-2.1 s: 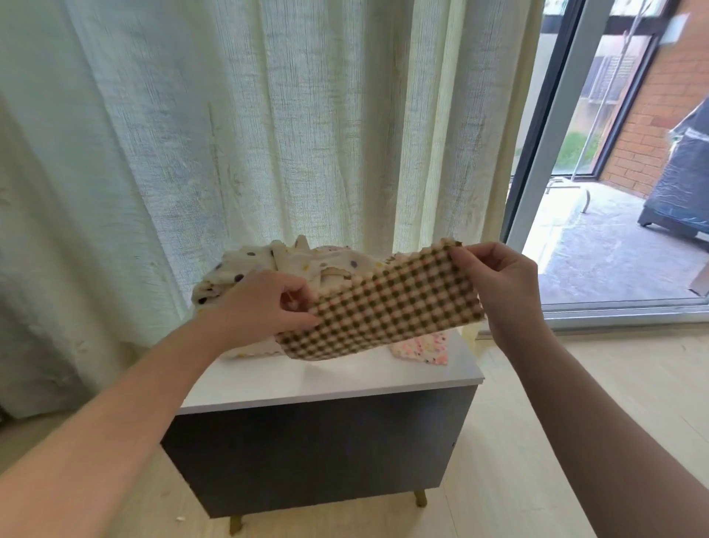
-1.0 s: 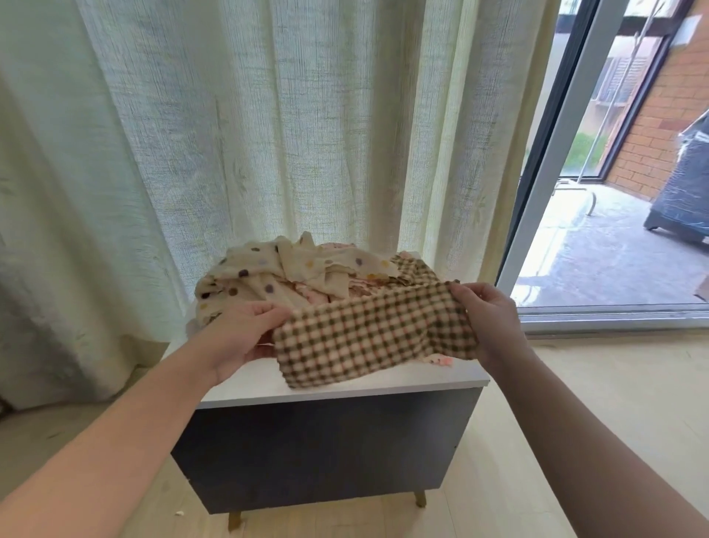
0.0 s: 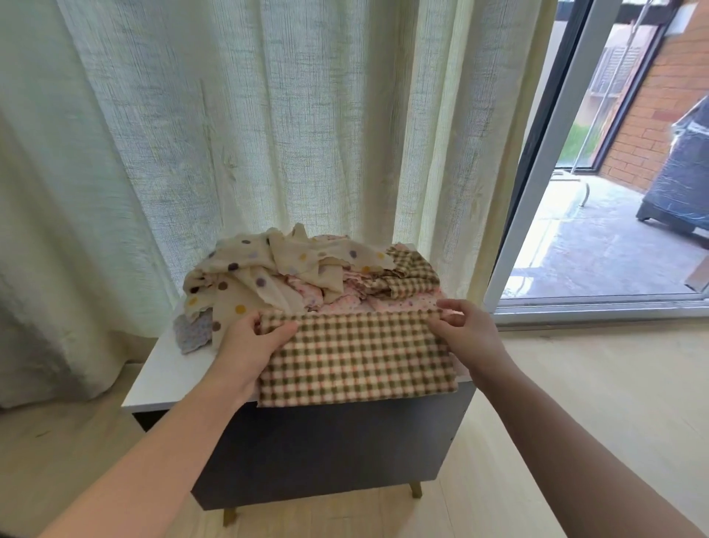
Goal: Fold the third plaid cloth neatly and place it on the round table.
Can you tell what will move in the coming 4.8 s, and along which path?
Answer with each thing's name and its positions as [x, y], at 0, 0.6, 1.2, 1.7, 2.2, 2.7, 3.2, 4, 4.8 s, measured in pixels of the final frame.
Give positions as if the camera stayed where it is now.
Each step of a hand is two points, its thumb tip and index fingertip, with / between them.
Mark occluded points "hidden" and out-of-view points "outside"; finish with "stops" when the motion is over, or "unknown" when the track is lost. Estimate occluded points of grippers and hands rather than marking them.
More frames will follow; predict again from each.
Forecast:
brown plaid cloth: [357, 356] [348, 347] [347, 335] [363, 343] [367, 336] [370, 352] [391, 305] [380, 345] [388, 349]
left hand: [301, 321]/[290, 313] [275, 310]/[283, 315] [281, 295]/[283, 305] [340, 278]/[354, 294] [343, 269]/[354, 306] [369, 307]/[370, 329] [364, 296]/[354, 277] [379, 332]/[371, 322] [374, 349]/[347, 346]
right hand: [426, 319]/[434, 309] [428, 301]/[423, 299] [417, 298]/[414, 299] [365, 289]/[366, 306] [382, 283]/[362, 312] [371, 324]/[364, 288] [414, 283]/[401, 273] [385, 318]/[390, 318] [398, 309]/[395, 314]

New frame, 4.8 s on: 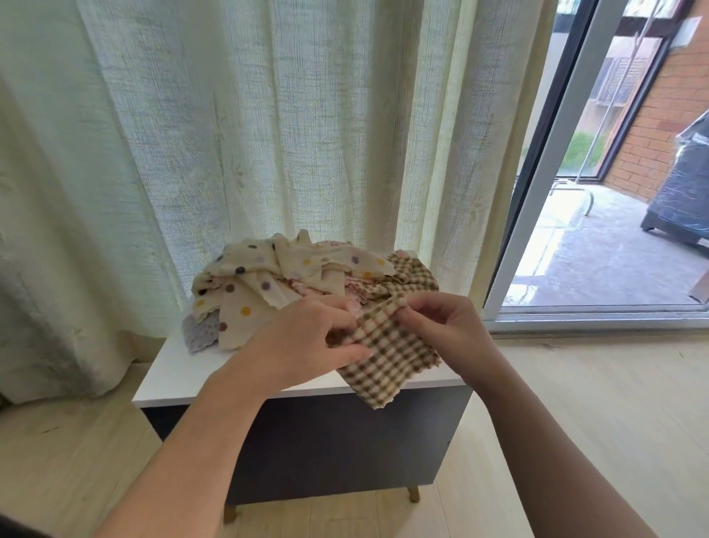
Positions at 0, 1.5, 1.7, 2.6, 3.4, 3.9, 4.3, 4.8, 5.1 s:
brown plaid cloth: [385, 351] outside outside outside outside outside outside outside outside
left hand: [371, 350]/[346, 348] outside outside outside outside outside outside outside outside
right hand: [395, 313]/[392, 318] outside outside outside outside outside outside outside outside

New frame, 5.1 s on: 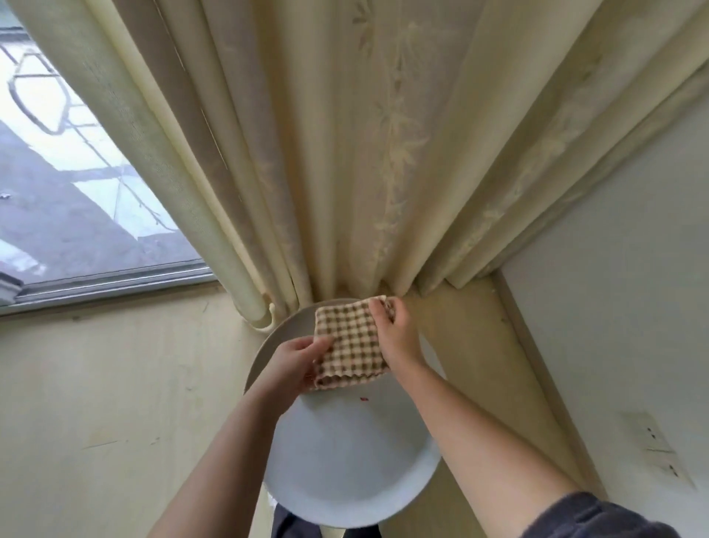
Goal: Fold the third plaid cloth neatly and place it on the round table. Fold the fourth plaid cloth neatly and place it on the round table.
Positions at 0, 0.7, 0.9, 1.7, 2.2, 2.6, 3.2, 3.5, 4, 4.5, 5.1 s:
brown plaid cloth: [350, 343] [316, 364] [317, 365] [316, 360] [308, 357] [308, 357] [308, 357] [308, 357] hidden hidden hidden
left hand: [321, 335]/[331, 340] [289, 343]/[293, 356] [292, 343]/[291, 353] [303, 367]/[296, 332] [158, 409]/[147, 358] outside unknown
right hand: [371, 298]/[370, 308] [334, 342]/[331, 349] [333, 342]/[337, 348] [324, 366]/[328, 330] [189, 386]/[214, 302] outside unknown

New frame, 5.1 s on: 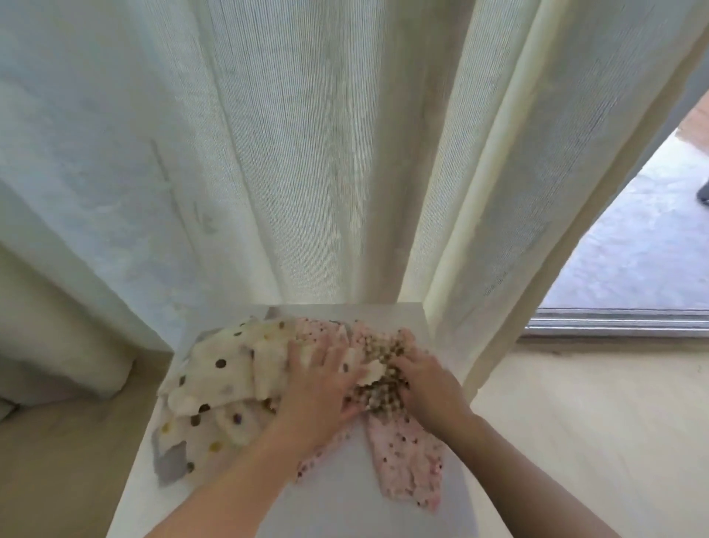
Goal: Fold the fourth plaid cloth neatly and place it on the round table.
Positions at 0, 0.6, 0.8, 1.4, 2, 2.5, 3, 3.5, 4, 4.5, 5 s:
brown plaid cloth: [383, 375] [390, 361] [396, 373] [380, 399] [332, 445] [317, 423] [322, 427] [335, 456] [341, 428] [339, 429] [344, 426]
left hand: [358, 419]/[354, 376] [374, 391]/[366, 367] [373, 369]/[372, 355] [358, 394]/[347, 411] [305, 376]/[319, 406] [284, 380]/[285, 383] [249, 366]/[265, 380] [242, 407]/[255, 436] [244, 405]/[267, 407] [237, 380]/[252, 399] [237, 387]/[258, 404]
right hand: [402, 378]/[387, 361] [424, 340]/[406, 343] [425, 340]/[406, 339] [398, 372]/[385, 350] [345, 405]/[337, 399] [360, 406]/[372, 400] [404, 398]/[388, 393] [434, 404]/[421, 397] [447, 397]/[423, 391] [443, 394]/[435, 387] [458, 394]/[437, 385]

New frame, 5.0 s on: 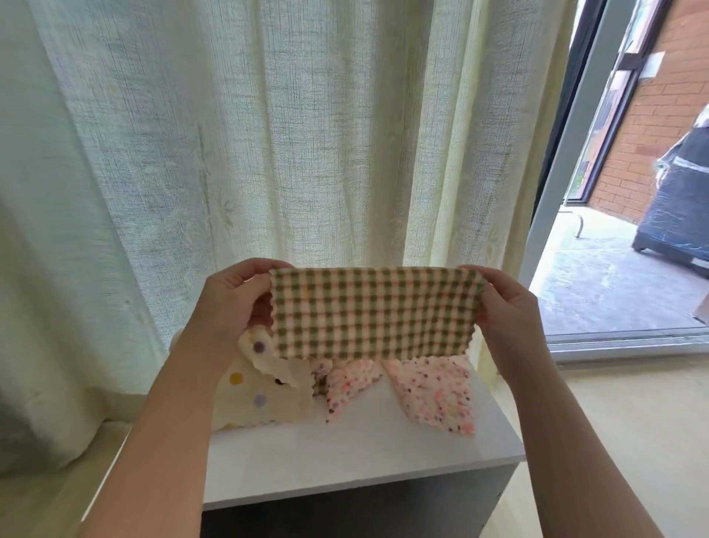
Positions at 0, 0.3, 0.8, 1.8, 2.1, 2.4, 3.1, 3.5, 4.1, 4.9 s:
brown plaid cloth: [377, 313] [370, 311] [375, 318] [397, 325] [374, 333] [386, 332] [386, 347] [380, 337] [400, 331] [372, 326]
left hand: [271, 280]/[296, 277] [291, 276]/[291, 269] [290, 287]/[290, 267] [342, 279]/[342, 286] [343, 248]/[342, 247] [362, 272]/[346, 265] [355, 289]/[357, 301] [343, 286]/[352, 276] [338, 288]/[363, 278] [340, 295]/[331, 285]
right hand: [476, 287]/[456, 272] [462, 278]/[455, 274] [461, 290]/[457, 272] [414, 277]/[398, 283] [413, 265]/[397, 260] [424, 254]/[407, 249] [404, 291]/[391, 292] [405, 303]/[392, 286] [423, 296]/[428, 298] [410, 286]/[404, 260]

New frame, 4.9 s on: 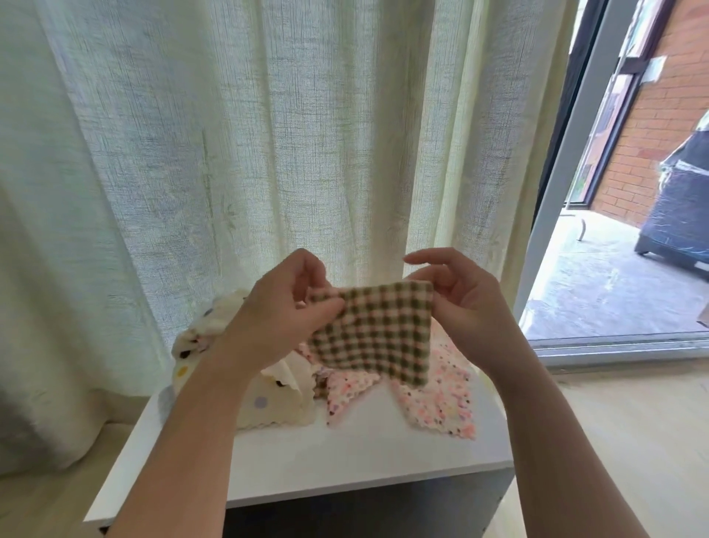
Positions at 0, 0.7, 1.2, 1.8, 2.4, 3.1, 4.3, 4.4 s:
brown plaid cloth: [372, 329] [352, 327] [382, 354] [383, 332] [384, 295] [445, 48] outside outside
left hand: [341, 298]/[332, 288] [331, 296]/[339, 300] [358, 328]/[348, 326] [346, 317]/[357, 302] [354, 255]/[356, 262] [415, 25]/[420, 63] outside outside
right hand: [410, 290]/[404, 263] [392, 318]/[389, 318] [402, 323]/[403, 320] [412, 307]/[414, 303] [403, 268]/[385, 273] [473, 11]/[466, 11] outside outside

